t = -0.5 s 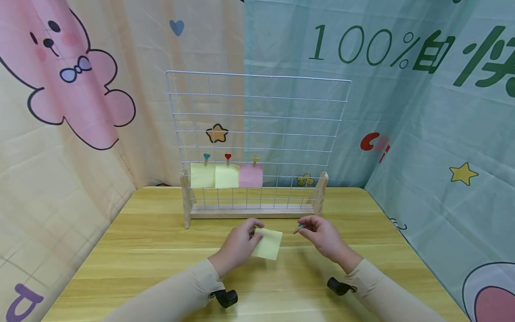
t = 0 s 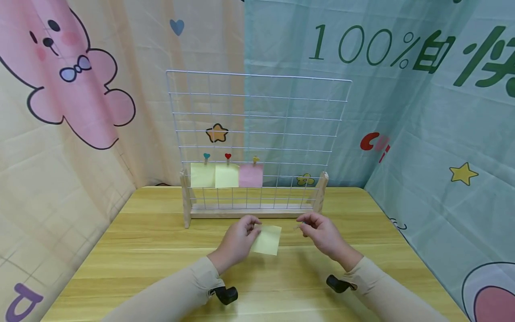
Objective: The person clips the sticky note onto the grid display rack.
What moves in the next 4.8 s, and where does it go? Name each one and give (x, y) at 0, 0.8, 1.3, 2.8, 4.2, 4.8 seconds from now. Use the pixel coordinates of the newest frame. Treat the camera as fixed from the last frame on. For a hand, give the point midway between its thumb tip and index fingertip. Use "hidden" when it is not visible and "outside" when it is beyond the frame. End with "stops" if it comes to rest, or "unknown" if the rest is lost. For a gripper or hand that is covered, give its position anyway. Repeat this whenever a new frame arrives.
yellow sticky note: (268, 240) (268, 229) (271, 211) (274, 178) stops
small wooden clip: (301, 225) (296, 220) (295, 205) (284, 166) (278, 163) (278, 163)
left hand: (259, 228) (258, 215) (260, 201) (264, 170) stops
right hand: (297, 225) (295, 219) (297, 204) (284, 165) (277, 161) (276, 161)

